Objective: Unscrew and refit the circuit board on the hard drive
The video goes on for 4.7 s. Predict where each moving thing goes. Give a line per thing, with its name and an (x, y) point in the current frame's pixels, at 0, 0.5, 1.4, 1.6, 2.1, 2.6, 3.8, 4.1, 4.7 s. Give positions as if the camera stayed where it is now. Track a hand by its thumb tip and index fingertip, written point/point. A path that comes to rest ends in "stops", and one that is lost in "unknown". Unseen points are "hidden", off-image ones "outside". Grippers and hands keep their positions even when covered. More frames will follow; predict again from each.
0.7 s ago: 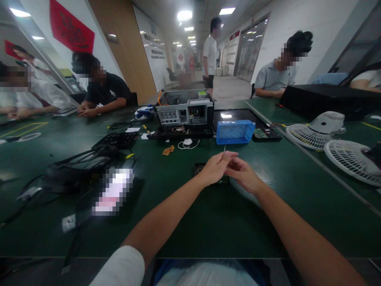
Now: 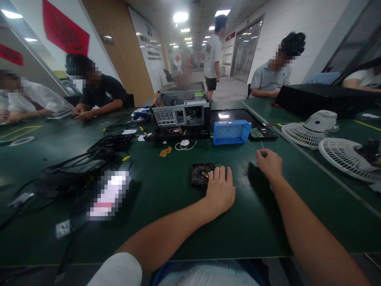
screwdriver with dark green handle: (263, 152) (250, 156) (249, 154) (249, 156) (256, 154) (257, 154) (238, 163) stops
left hand: (235, 186)/(231, 168) (228, 182)/(225, 169) (229, 186)/(229, 172) (229, 186)/(228, 171) (229, 186)/(229, 172) (230, 186)/(228, 173) (232, 190)/(232, 176) stops
right hand: (257, 153)/(257, 154) (253, 159)/(249, 150) (251, 157)/(248, 148) (253, 157)/(250, 148) (258, 155)/(255, 153) (254, 156)/(256, 157) (229, 167)/(231, 166) stops

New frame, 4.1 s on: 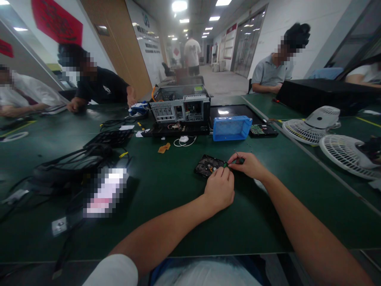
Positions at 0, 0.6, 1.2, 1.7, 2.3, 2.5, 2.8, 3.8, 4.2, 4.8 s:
screwdriver with dark green handle: (239, 160) (238, 162) (237, 161) (243, 153) (247, 147) (246, 149) (245, 151) (243, 149) (241, 148) (240, 148)
right hand: (230, 165)/(230, 163) (229, 164)/(229, 164) (228, 164)/(229, 165) (239, 160)/(243, 152) (242, 149)/(244, 142) (248, 143)/(248, 145) (244, 145)/(247, 147) (240, 149)/(250, 133) (240, 148)/(248, 135) (238, 148)/(249, 138)

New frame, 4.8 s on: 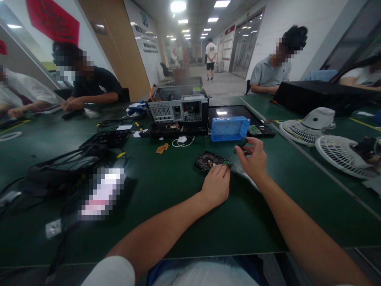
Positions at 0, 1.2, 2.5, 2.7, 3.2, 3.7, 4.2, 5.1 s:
left hand: (228, 182)/(232, 168) (229, 182)/(232, 168) (228, 182)/(232, 168) (228, 182)/(233, 168) (226, 180)/(229, 170) (224, 180)/(228, 171) (228, 180)/(229, 169) (216, 178)/(216, 174)

